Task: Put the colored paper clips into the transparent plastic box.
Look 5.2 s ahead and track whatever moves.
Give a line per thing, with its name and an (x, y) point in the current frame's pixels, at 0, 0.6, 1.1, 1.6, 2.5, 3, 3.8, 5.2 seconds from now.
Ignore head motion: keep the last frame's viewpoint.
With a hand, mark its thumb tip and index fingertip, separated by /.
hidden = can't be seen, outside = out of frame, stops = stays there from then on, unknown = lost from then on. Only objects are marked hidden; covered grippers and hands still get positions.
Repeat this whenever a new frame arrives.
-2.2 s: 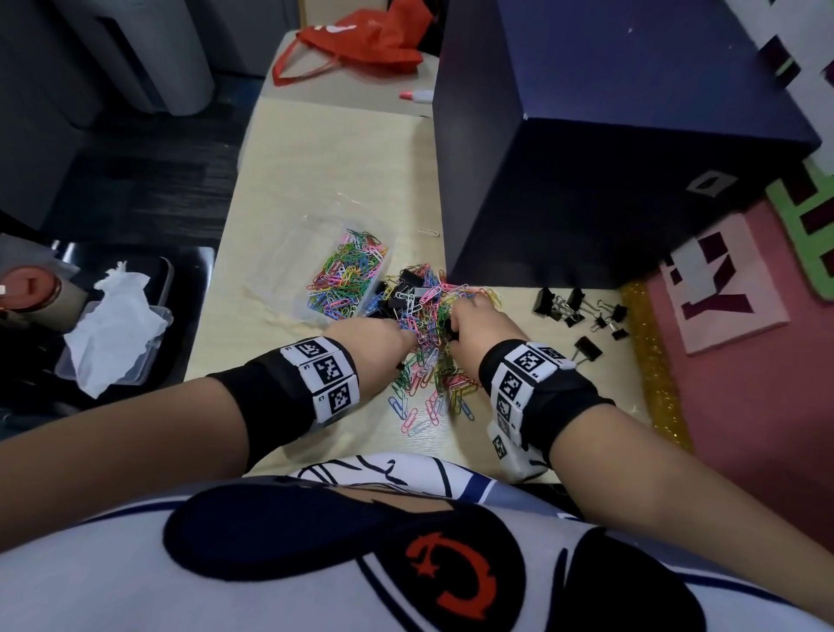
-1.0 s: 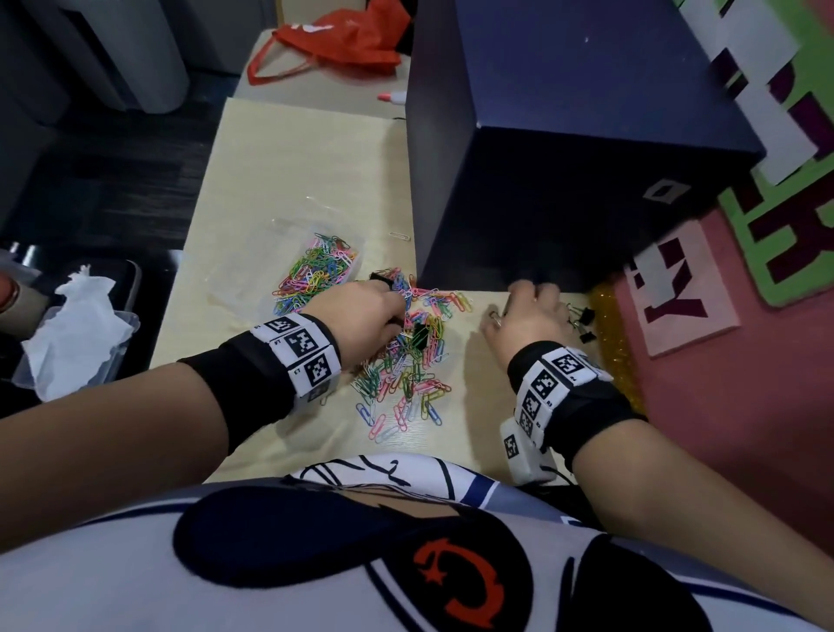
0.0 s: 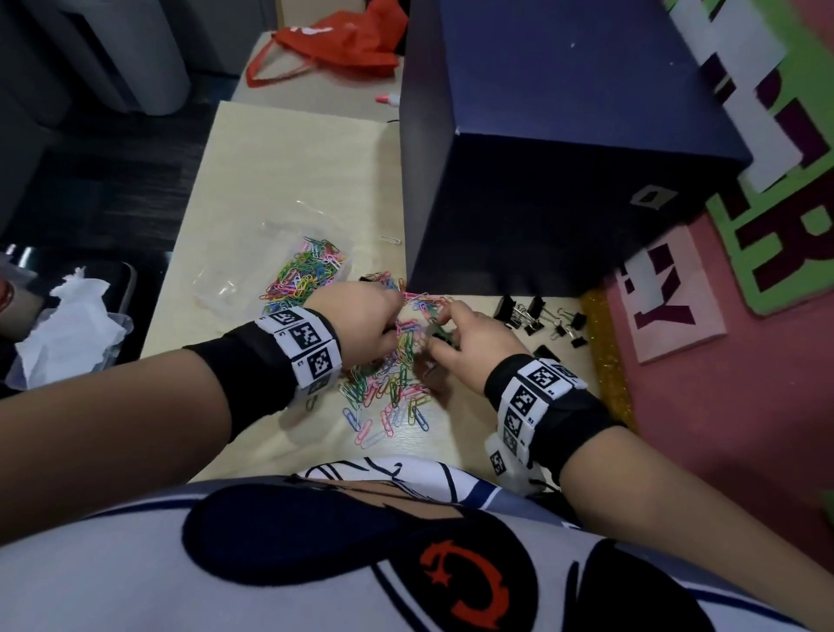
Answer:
bunch of colored paper clips: (391, 375) (391, 375) (391, 375) (391, 375) (370, 381) (361, 383) (352, 340) (378, 377)
black binder clip: (443, 335) (475, 357) (460, 369) (501, 333) (513, 340) stops
left hand: (397, 326)/(386, 316) (418, 327)/(406, 321) (463, 300)/(477, 274) (417, 363)/(432, 345) (343, 379)/(362, 346) (344, 389)/(360, 357) (353, 316)/(344, 304) (349, 356)/(368, 341)
right hand: (426, 338)/(439, 324) (500, 342)/(480, 339) (456, 379)/(464, 348) (500, 339)/(503, 327) (424, 373)/(392, 338) (368, 411)/(392, 340) (421, 326)/(414, 324) (405, 399)/(438, 355)

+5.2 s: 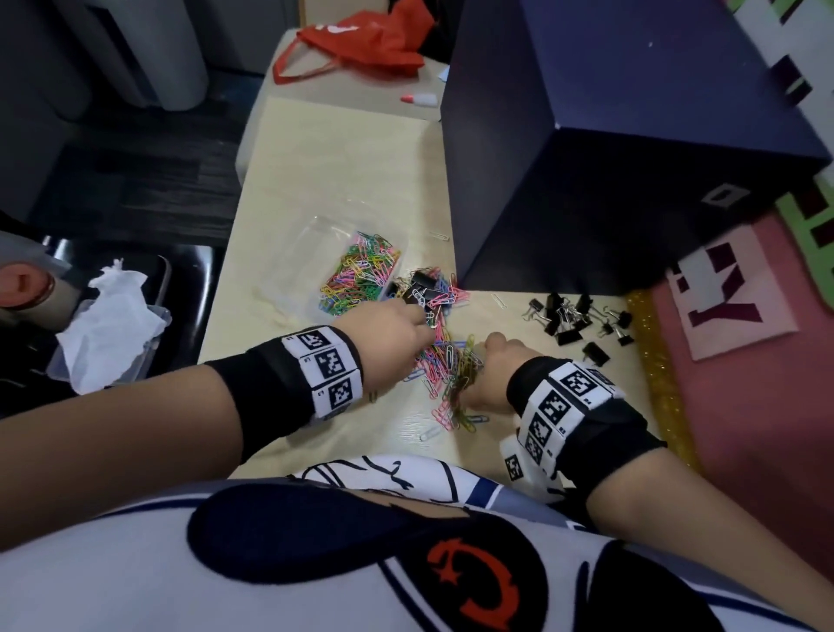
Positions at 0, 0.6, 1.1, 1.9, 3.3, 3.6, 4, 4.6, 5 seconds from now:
bunch of colored paper clips: (444, 369) (447, 361) (444, 320) (368, 270) (362, 276) hidden hidden hidden hidden
left hand: (412, 349)/(427, 334) (423, 351)/(429, 343) (431, 325)/(420, 312) (362, 298)/(373, 278) (422, 355)/(430, 334) (425, 338)/(442, 298) (424, 340)/(424, 325) (408, 360)/(407, 344) (382, 348)/(389, 323)
right hand: (462, 393)/(491, 350) (455, 373)/(458, 351) (460, 329)/(459, 321) (451, 290)/(444, 285) (483, 338)/(457, 316) (484, 337)/(448, 288) (502, 320)/(486, 300) (434, 308)/(406, 268) (446, 296)/(435, 288)

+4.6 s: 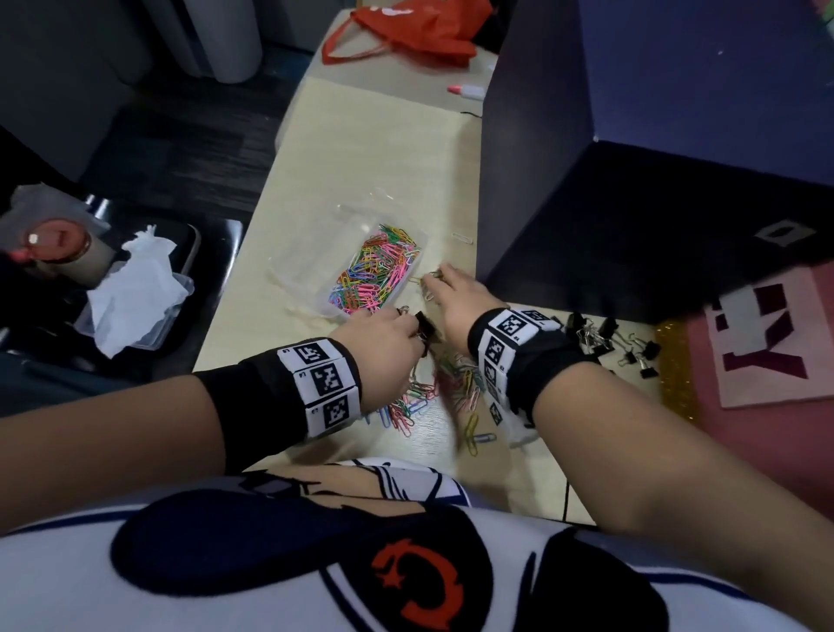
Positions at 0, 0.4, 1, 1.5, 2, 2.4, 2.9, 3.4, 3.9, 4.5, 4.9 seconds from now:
transparent plastic box: (358, 263) (358, 263) (358, 263) (384, 246) (388, 252) stops
bunch of colored paper clips: (430, 388) (430, 388) (430, 388) (430, 388) (430, 388) (430, 388) (430, 388) (458, 386) (458, 366) (402, 258) (402, 259)
large black binder clip: (425, 326) (461, 322) stops
left hand: (412, 366)/(414, 349) (387, 350)/(398, 324) (371, 354)/(394, 311) (380, 316)/(431, 281) (417, 358)/(444, 345) (418, 351)/(430, 337) (434, 405)/(453, 388) (406, 386)/(432, 364) (427, 355)/(429, 348) (388, 265)/(386, 249) (381, 275)/(398, 260)
right hand: (448, 314)/(424, 269) (461, 304)/(452, 293) (420, 300)/(421, 278) (482, 364)/(463, 337) (507, 383)/(485, 347) (454, 367)/(454, 335) (530, 323)/(538, 317) (451, 410)/(484, 350) (487, 366)/(477, 350) (426, 262)/(435, 252) (460, 280)/(456, 281)

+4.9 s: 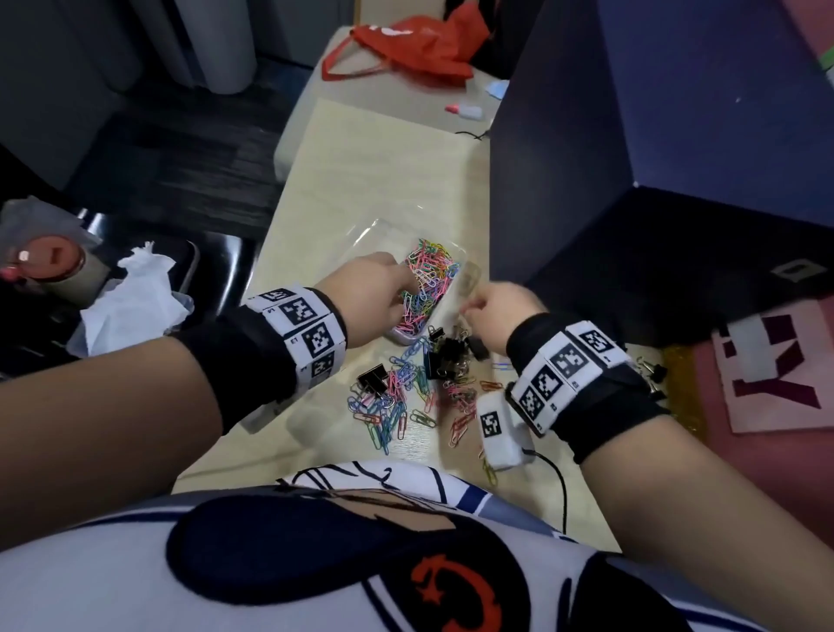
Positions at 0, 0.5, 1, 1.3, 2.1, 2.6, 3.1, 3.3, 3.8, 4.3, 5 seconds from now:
large black binder clip: (477, 347) (477, 347) (477, 347) (477, 347) (498, 362) (543, 372) (566, 372) stops
small black binder clip: hidden hidden hidden hidden hidden (484, 374) (484, 374) (484, 374) (479, 384) (493, 341) (508, 347)
left hand: (401, 302)/(416, 286) (430, 384)/(455, 364) (421, 371)/(448, 355) (434, 373)/(452, 353) (474, 367)/(485, 334) (471, 341)/(501, 323) (438, 355)/(449, 348) (449, 355)/(464, 346) (447, 371)/(477, 370) (483, 339)/(494, 329) (450, 408)/(467, 380)
right hand: (478, 306)/(471, 306) (521, 407)/(504, 355) (531, 391)/(501, 353) (541, 376)/(533, 351) (519, 377)/(499, 372) (554, 357)/(542, 341) (506, 391)/(499, 377) (523, 377)/(524, 373) (562, 378)/(548, 356) (548, 397)/(529, 366) (513, 450)/(519, 398)

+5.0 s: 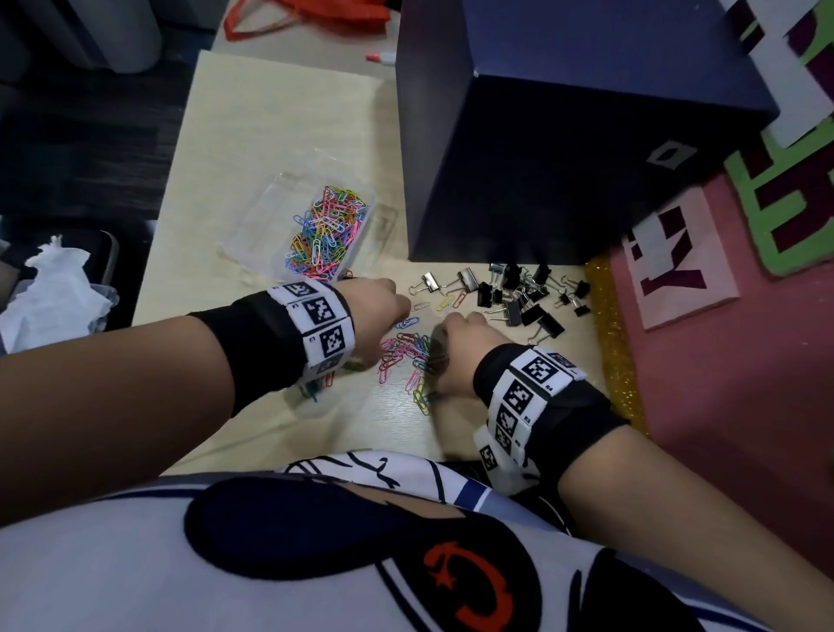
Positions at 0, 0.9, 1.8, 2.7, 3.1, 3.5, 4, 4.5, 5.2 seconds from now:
bunch of colored paper clips: (407, 357) (355, 355) (349, 358) (360, 317) (326, 227) (319, 232) stops
left hand: (374, 349)/(391, 321) (313, 367)/(342, 343) (318, 389)/(332, 331) (347, 322)/(341, 313) (320, 240)/(311, 230) (314, 258)/(320, 233) (308, 272)/(310, 258) (272, 219)/(283, 212) (252, 217)/(260, 212)
right hand: (441, 380)/(446, 332) (405, 354)/(386, 325) (354, 384)/(373, 320) (391, 307)/(385, 307) (339, 223)/(339, 219) (366, 213)/(336, 205) (363, 237)/(327, 229) (361, 235)/(333, 234) (347, 248)/(335, 253)

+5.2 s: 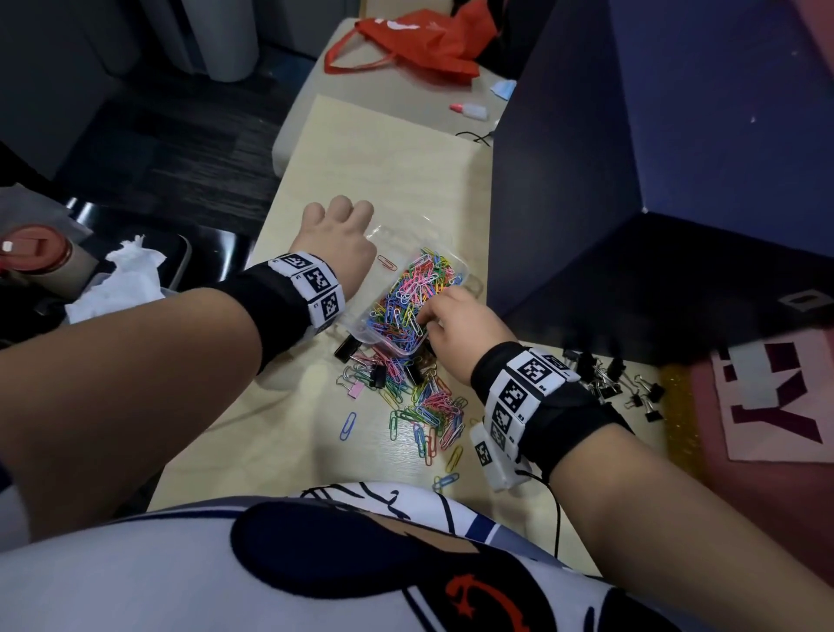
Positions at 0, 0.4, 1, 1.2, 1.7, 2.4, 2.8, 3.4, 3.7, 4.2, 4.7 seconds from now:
left hand: (344, 267)/(350, 262) (358, 286)/(366, 277) (340, 294)/(341, 295) (372, 276)/(381, 275) (386, 295)/(379, 258) (382, 293)/(359, 275) (390, 297)/(372, 274) (421, 391)/(410, 380) (417, 401)/(413, 383) (404, 420)/(417, 395) (413, 415)/(418, 404)
right hand: (433, 317)/(418, 318) (433, 319)/(419, 322) (430, 322)/(413, 323) (430, 327)/(408, 326) (449, 330)/(424, 315) (456, 318)/(432, 276) (455, 318)/(443, 303) (448, 434)/(437, 392) (468, 439)/(463, 401) (483, 428)/(470, 407) (491, 428)/(477, 422)

